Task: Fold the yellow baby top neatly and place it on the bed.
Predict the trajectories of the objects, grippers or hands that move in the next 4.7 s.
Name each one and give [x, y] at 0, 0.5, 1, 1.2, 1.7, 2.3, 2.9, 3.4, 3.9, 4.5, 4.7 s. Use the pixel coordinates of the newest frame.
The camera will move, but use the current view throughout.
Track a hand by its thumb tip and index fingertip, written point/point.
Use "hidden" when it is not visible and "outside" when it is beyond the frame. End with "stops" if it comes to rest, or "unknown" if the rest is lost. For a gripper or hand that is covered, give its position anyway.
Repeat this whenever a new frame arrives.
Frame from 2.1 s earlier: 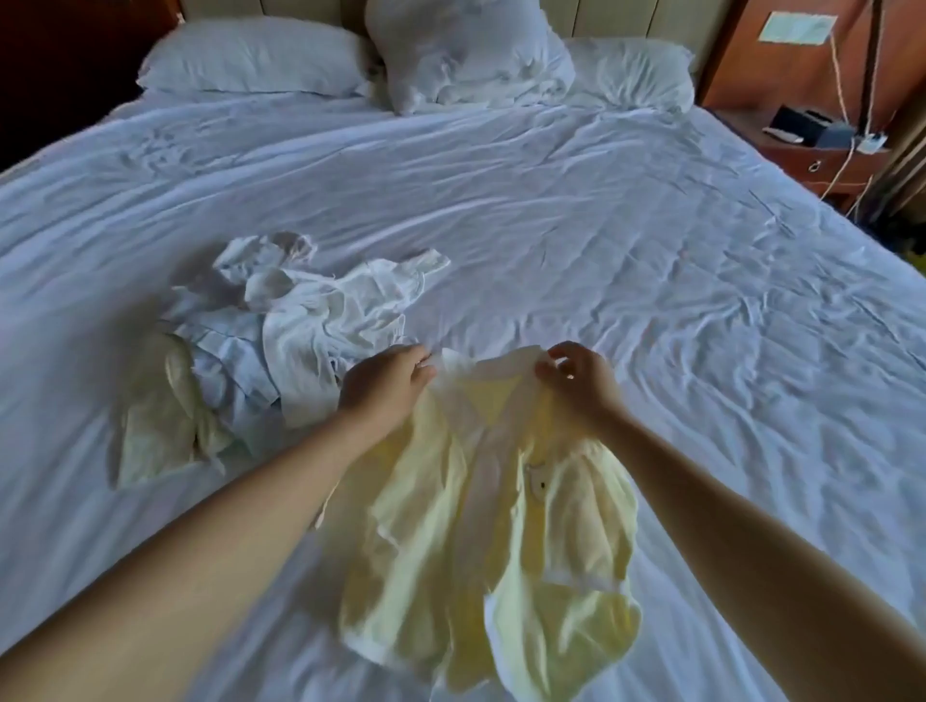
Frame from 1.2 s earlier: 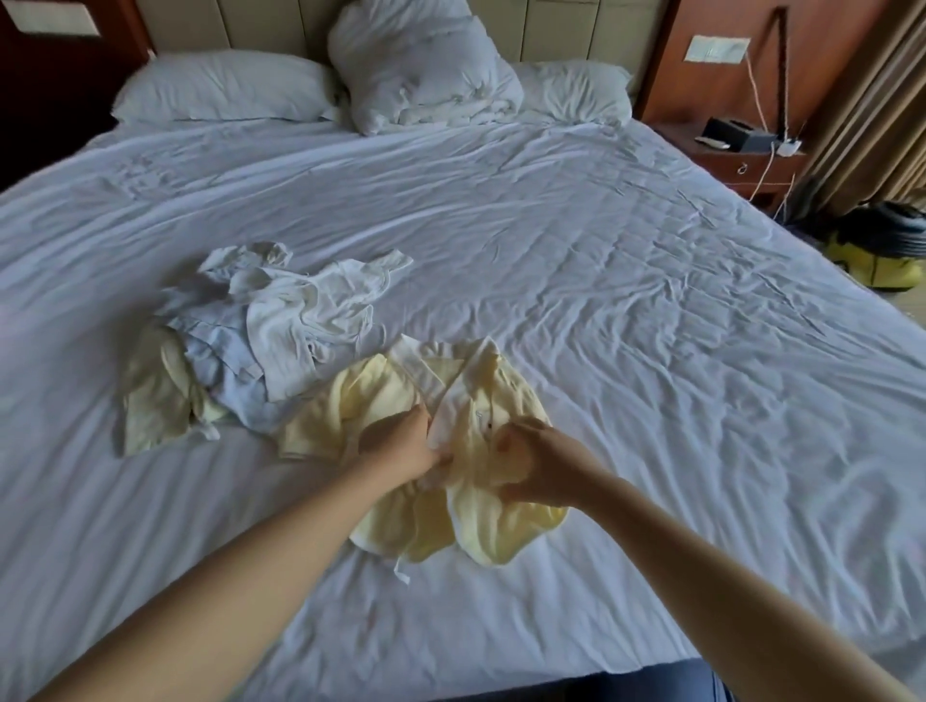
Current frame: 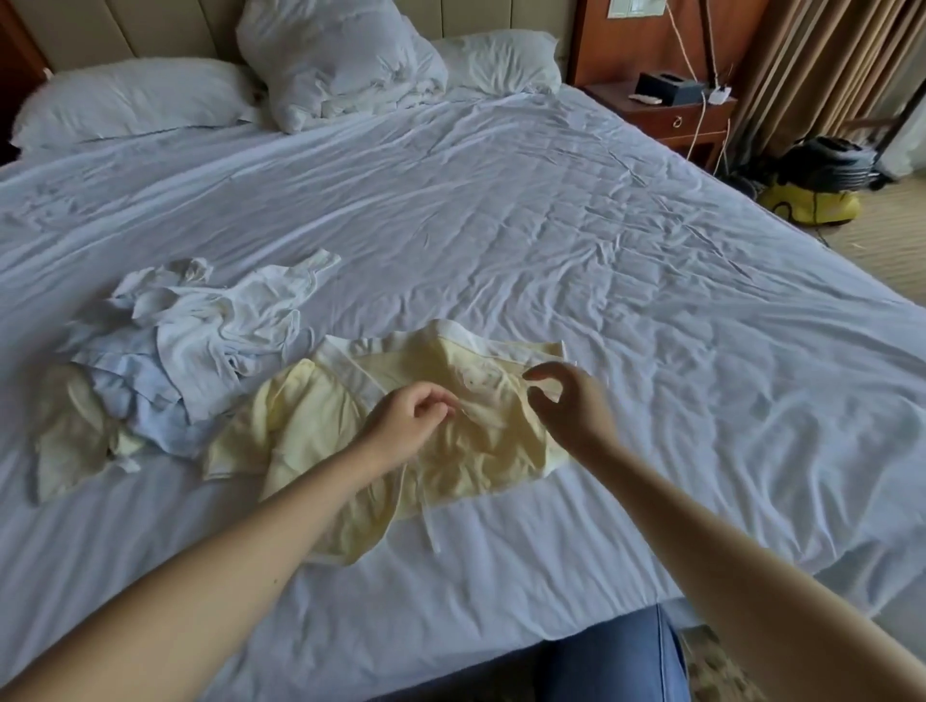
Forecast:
yellow baby top with white trim: [412, 434] [392, 439] [392, 449] [384, 461] [386, 461] [366, 455] [379, 451] [387, 464] [393, 463] [389, 462] [373, 462]
left hand: [443, 408]/[458, 407] [336, 567]/[342, 511] [350, 532]/[344, 529] [376, 549]/[348, 546] [233, 501]/[220, 461] [157, 431]/[154, 441] [124, 509]/[107, 469] [278, 432]/[283, 395] [360, 414]/[380, 385] [341, 459]/[347, 427] [342, 538]/[347, 510]
right hand: [531, 392]/[523, 381] [459, 508]/[443, 490] [483, 496]/[474, 505] [463, 497]/[464, 504] [287, 435]/[269, 408] [235, 439]/[234, 417] [252, 442]/[228, 436] [384, 434]/[386, 404] [400, 418]/[406, 424] [412, 448]/[408, 419] [428, 506]/[417, 497]

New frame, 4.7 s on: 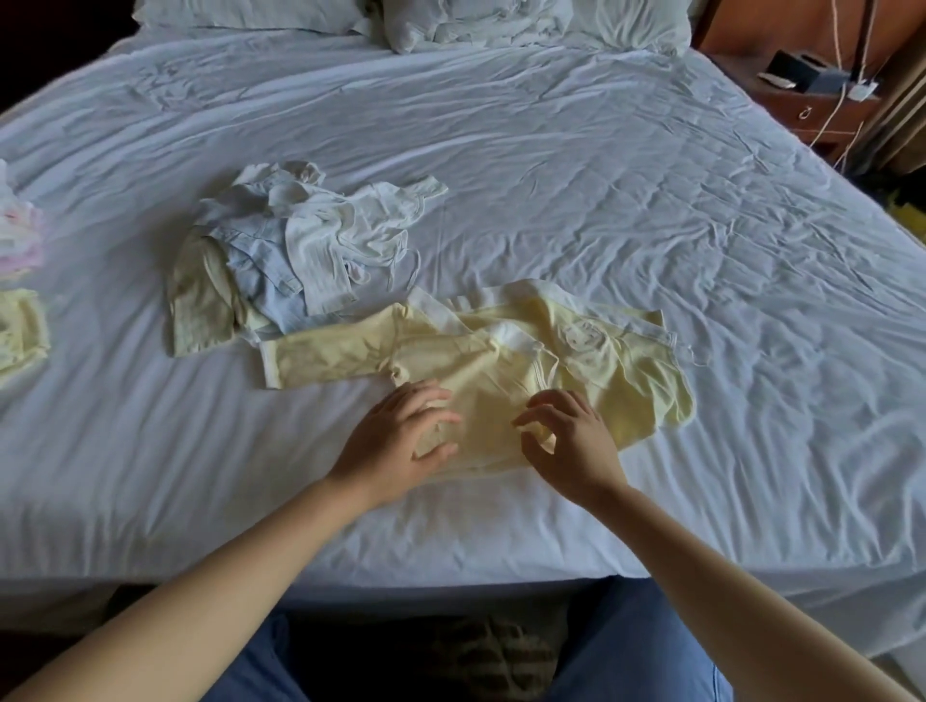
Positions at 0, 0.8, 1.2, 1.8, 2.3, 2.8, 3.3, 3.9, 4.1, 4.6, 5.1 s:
yellow baby top with white trim: [485, 384] [491, 394] [483, 408] [491, 403] [484, 403] [485, 402] [483, 403] [489, 398] [489, 399] [493, 402] [495, 404]
left hand: [454, 443]/[454, 421] [409, 498]/[426, 483] [415, 504]/[418, 510] [393, 355]/[393, 349] [373, 337]/[366, 344] [339, 338]/[313, 349] [308, 346]/[303, 341] [378, 394]/[379, 371] [382, 389]/[380, 348] [423, 409]/[427, 360] [525, 385]/[525, 373]
right hand: [526, 435]/[517, 424] [555, 475]/[539, 456] [567, 468]/[544, 468] [467, 327]/[452, 325] [423, 314]/[435, 325] [408, 308]/[412, 313] [405, 318]/[408, 298] [440, 368]/[432, 338] [431, 370]/[431, 334] [462, 438]/[465, 382] [588, 414]/[576, 405]

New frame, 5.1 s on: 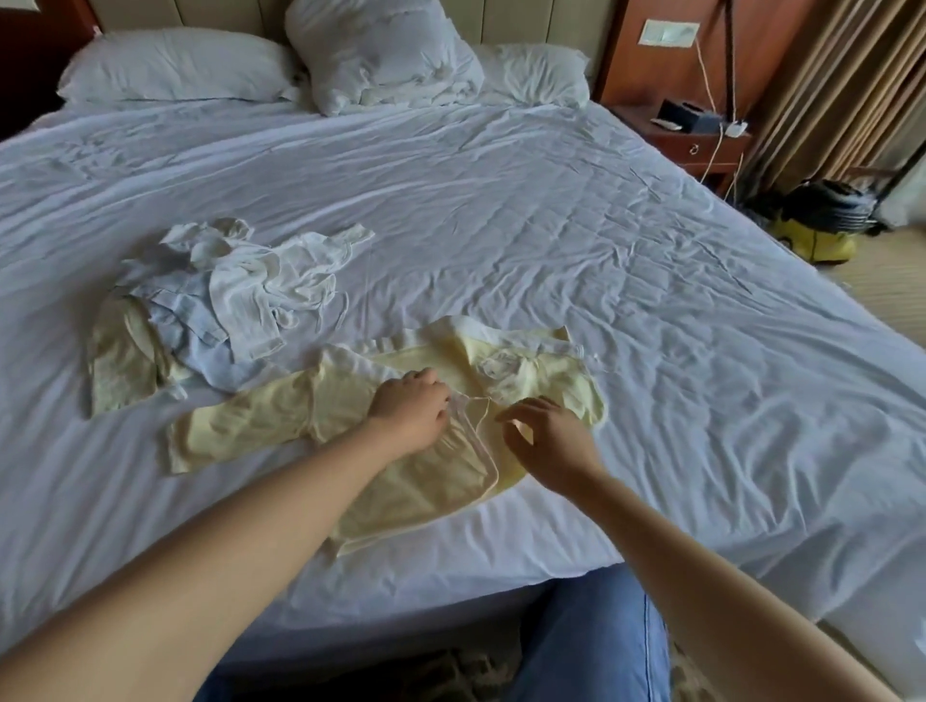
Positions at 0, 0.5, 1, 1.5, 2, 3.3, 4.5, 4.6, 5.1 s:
left hand: [446, 406]/[448, 394] [561, 350]/[559, 340] [565, 350]/[569, 342] [456, 313]/[474, 320] [362, 360]/[362, 357] [413, 513]/[416, 486] [390, 387]/[387, 367] [398, 389]/[399, 367] [417, 394]/[425, 360]
right hand: [504, 425]/[494, 419] [582, 401]/[595, 393] [581, 404]/[606, 418] [501, 376]/[508, 371] [367, 440]/[359, 419] [488, 489]/[476, 475] [445, 340]/[435, 336] [439, 330]/[435, 322] [438, 318]/[445, 325]

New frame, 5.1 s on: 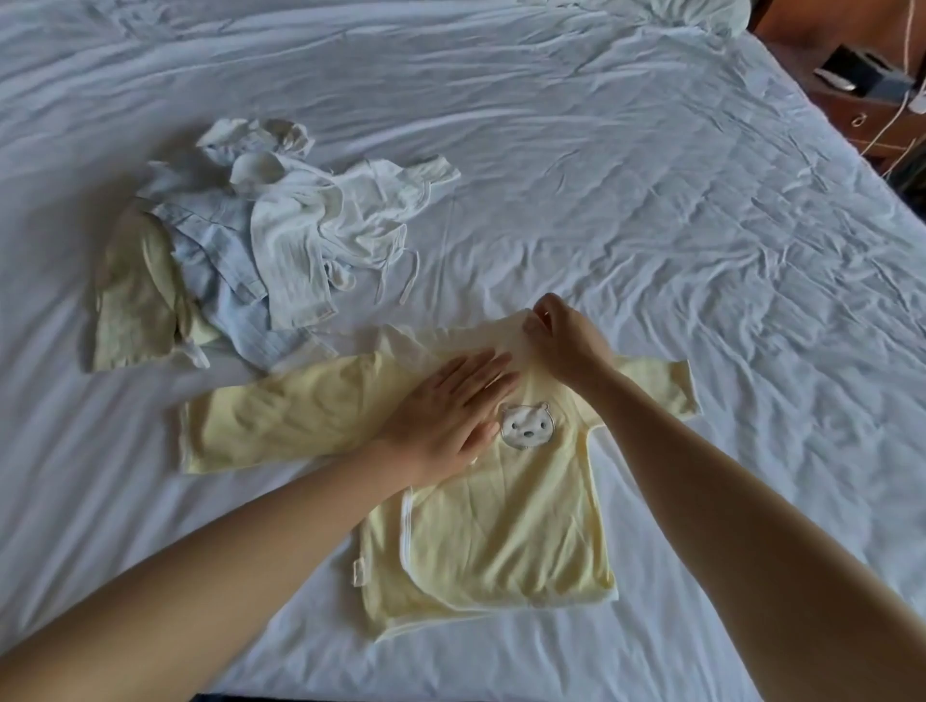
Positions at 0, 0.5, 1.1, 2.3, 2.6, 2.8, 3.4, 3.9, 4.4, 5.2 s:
yellow baby top with white trim: [482, 470] [475, 477] [471, 465] [476, 469] [488, 482] [474, 472] [472, 466] [474, 469] [467, 472] [449, 484]
left hand: [492, 420]/[508, 373] [559, 392]/[532, 371] [594, 422]/[571, 351] [592, 417]/[570, 355] [518, 358]/[519, 360] [428, 331]/[467, 360] [420, 397]/[435, 368] [461, 422]/[454, 366] [211, 433]/[216, 401] [243, 379]/[243, 378]
right hand: [532, 316]/[538, 325] [605, 346]/[603, 366] [643, 376]/[665, 374] [700, 335]/[699, 358] [552, 328]/[555, 349] [459, 340]/[461, 365] [498, 399]/[514, 354] [487, 405]/[509, 353] [364, 411]/[344, 372] [265, 372]/[270, 383]

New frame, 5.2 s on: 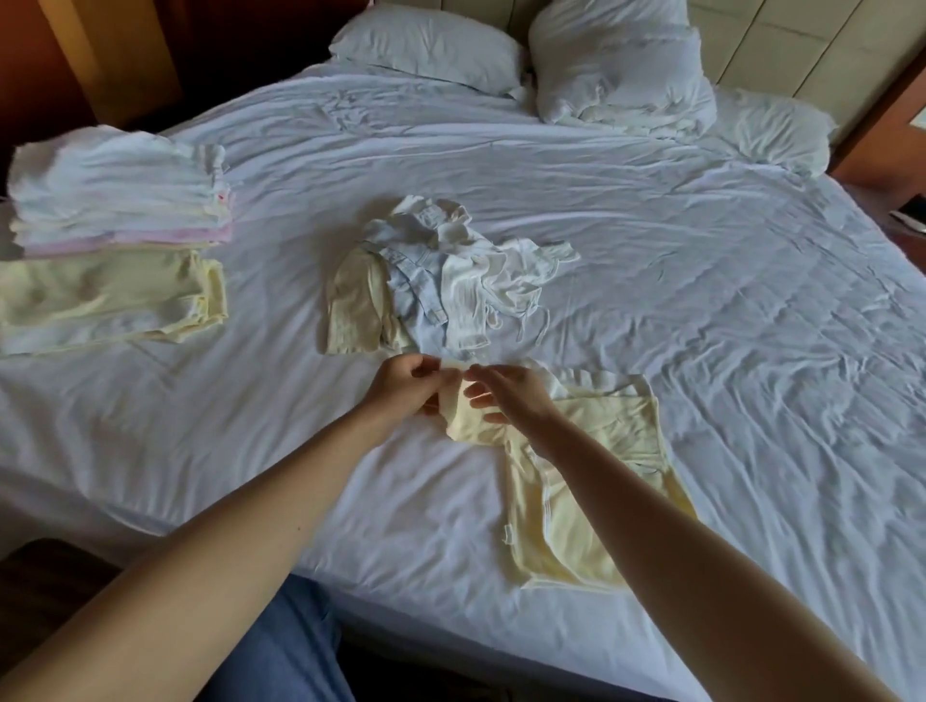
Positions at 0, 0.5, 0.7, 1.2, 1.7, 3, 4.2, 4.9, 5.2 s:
yellow baby top with white trim: [593, 475] [591, 479] [602, 479] [596, 480] [588, 479] [600, 456] [630, 512] [603, 506] [598, 505]
left hand: [456, 371]/[454, 371] [513, 392]/[532, 377] [555, 411]/[563, 380] [565, 429]/[560, 392] [565, 445]/[547, 392] [553, 353]/[547, 342] [598, 504]/[603, 481] [586, 507]/[584, 452] [550, 494]/[545, 449]
right hand: [470, 369]/[464, 380] [601, 378]/[594, 395] [646, 394]/[649, 413] [636, 412]/[640, 402] [600, 436]/[606, 400] [658, 385]/[665, 380] [687, 495]/[660, 456] [629, 501]/[631, 451] [664, 504]/[667, 464]

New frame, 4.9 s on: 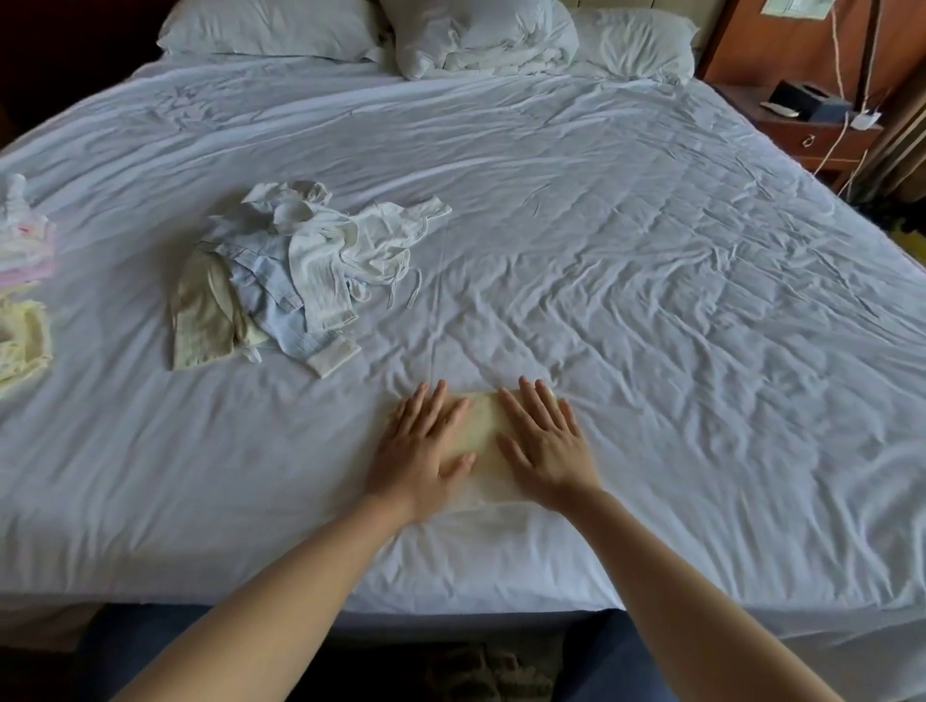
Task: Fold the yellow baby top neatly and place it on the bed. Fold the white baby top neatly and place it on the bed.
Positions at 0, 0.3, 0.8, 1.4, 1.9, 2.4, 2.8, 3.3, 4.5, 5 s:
yellow baby top with white trim: [485, 449] [479, 450] [482, 454] [253, 426] outside outside outside outside outside outside
left hand: [468, 454]/[462, 402] [421, 451]/[420, 408] [416, 461]/[429, 427] [168, 429]/[163, 374] outside outside outside outside [274, 275]/[278, 241] [295, 265]/[288, 214]
right hand: [503, 437]/[506, 388] [543, 430]/[542, 391] [544, 443]/[525, 402] [338, 400]/[327, 359] outside outside outside outside [310, 238]/[311, 201] [326, 242]/[321, 256]

